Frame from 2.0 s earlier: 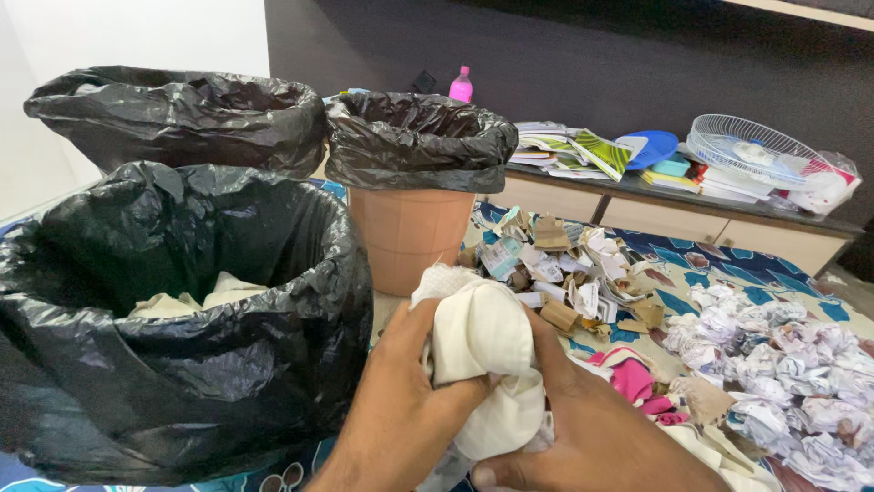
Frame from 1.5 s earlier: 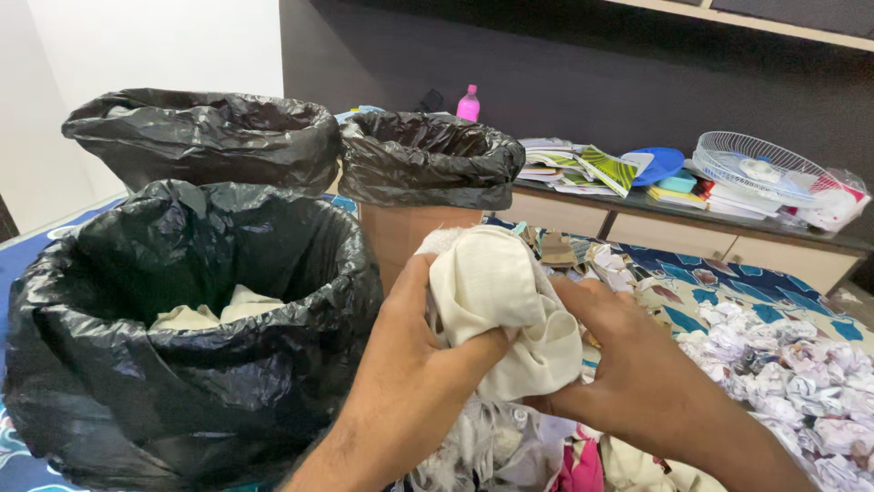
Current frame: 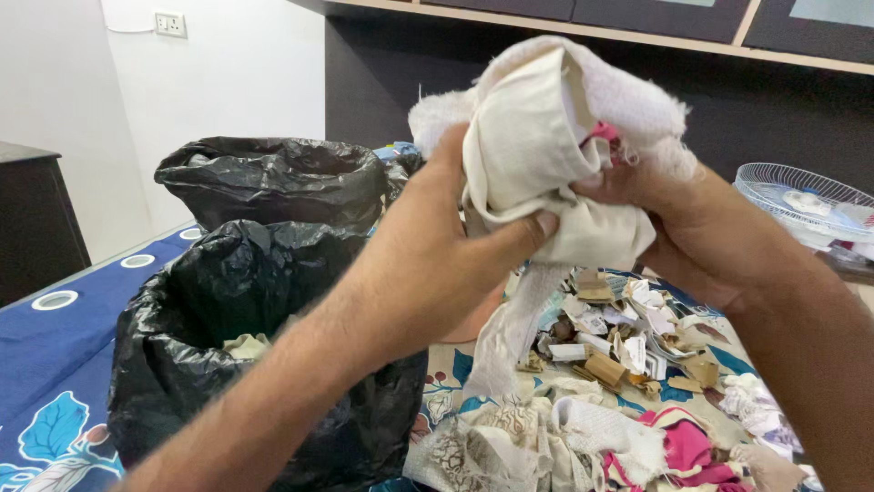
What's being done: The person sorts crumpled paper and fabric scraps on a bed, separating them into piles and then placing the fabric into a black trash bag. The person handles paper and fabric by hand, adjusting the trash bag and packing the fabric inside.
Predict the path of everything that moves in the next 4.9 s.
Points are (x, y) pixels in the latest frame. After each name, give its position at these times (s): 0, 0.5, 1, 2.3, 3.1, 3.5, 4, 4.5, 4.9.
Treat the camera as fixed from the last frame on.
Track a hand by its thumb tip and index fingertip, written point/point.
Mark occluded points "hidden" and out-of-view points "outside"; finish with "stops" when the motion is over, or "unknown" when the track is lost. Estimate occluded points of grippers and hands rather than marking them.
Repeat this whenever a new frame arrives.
bundle of cream fabric scraps: (560, 153) (417, 49) (289, 124) (279, 288) (284, 314) (296, 302) stops
bundle of pink striped and patterned white fabric scraps: (560, 444) (560, 444) (560, 444) (560, 444) (560, 444) (560, 444) (560, 444) (583, 460) (597, 444)
left hand: (545, 223)/(505, 152) (391, 55)/(382, 40) (271, 162)/(254, 112) (236, 297)/(242, 258) (276, 319)/(300, 321) (307, 279)/(304, 282) (531, 478)/(507, 383) outside/(513, 400) (544, 454)/(533, 400)
right hand: (590, 180)/(556, 141) (450, 16)/outside (319, 144)/(302, 123) (334, 311)/(300, 249) (321, 295)/(301, 308) (436, 301)/(406, 303) (587, 437)/(563, 353) outside/(558, 439) (580, 446)/(556, 404)

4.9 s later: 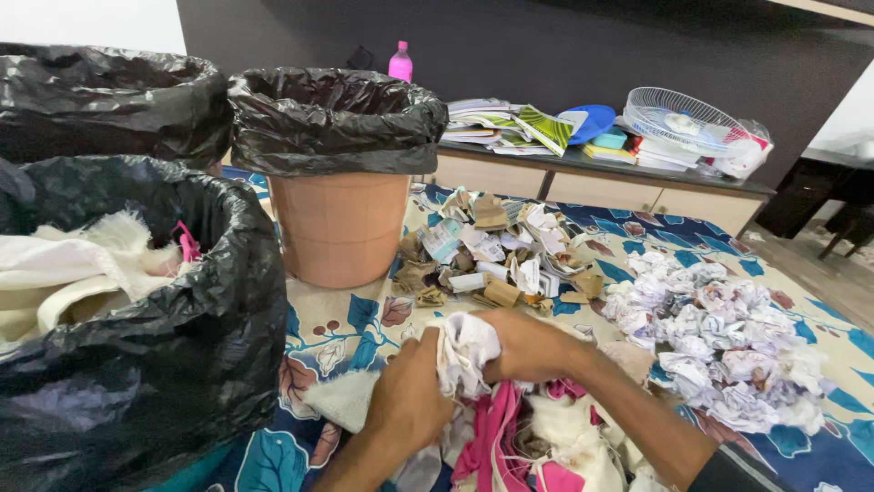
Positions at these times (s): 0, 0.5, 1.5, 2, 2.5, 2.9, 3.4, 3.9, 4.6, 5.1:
bundle of pink striped and patterned white fabric scraps: (475, 394) (474, 328) (276, 69) (57, 126) (110, 255) (107, 280) (105, 258) (103, 259) (129, 307) (96, 276)
left hand: (452, 394)/(439, 344) (466, 282)/(448, 220) outside outside (45, 277)/(20, 211) (42, 358)/(43, 320) (73, 297)/(93, 173) (85, 252)/(96, 234) (38, 338)/(35, 332) outside/(21, 272)
right hand: (484, 381)/(461, 345) (475, 281)/(454, 240) outside (28, 22)/outside (81, 248)/(110, 166) (64, 318)/(73, 278) (194, 237)/(225, 184) (158, 181)/(192, 174) (93, 290)/(84, 297) (69, 237)/(68, 236)

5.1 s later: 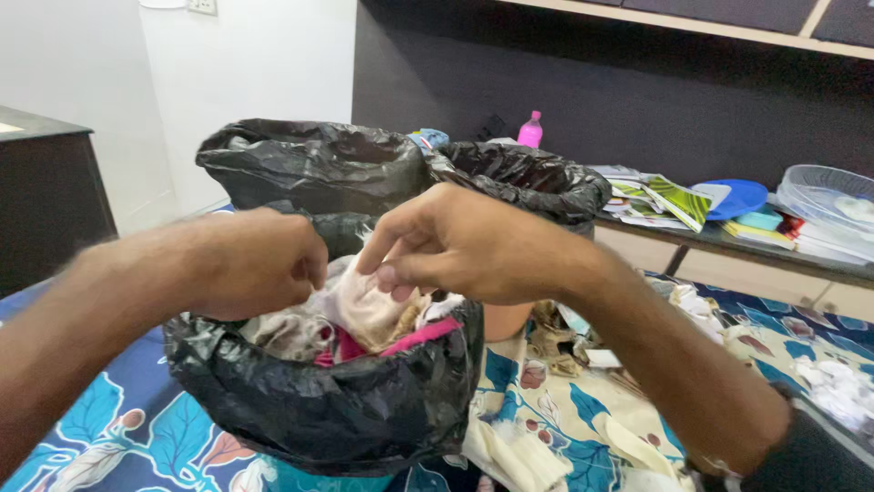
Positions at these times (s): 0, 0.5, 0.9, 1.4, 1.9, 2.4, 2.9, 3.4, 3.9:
bundle of frayed white, cream and pink fabric scraps: (635, 465) (635, 465) (635, 465) outside outside outside (580, 148) (352, 264) (345, 321)
left hand: (309, 294)/(315, 293) (558, 444)/(565, 422) (517, 490)/(521, 484) outside/(648, 457) outside (792, 484)/(782, 411) (610, 91)/(618, 46) (355, 247)/(354, 208) (325, 357)/(336, 353)
right hand: (389, 279)/(374, 275) (656, 424)/(626, 413) outside outside outside outside/(770, 421) (664, 77)/(650, 63) (377, 261)/(362, 189) (373, 368)/(339, 349)

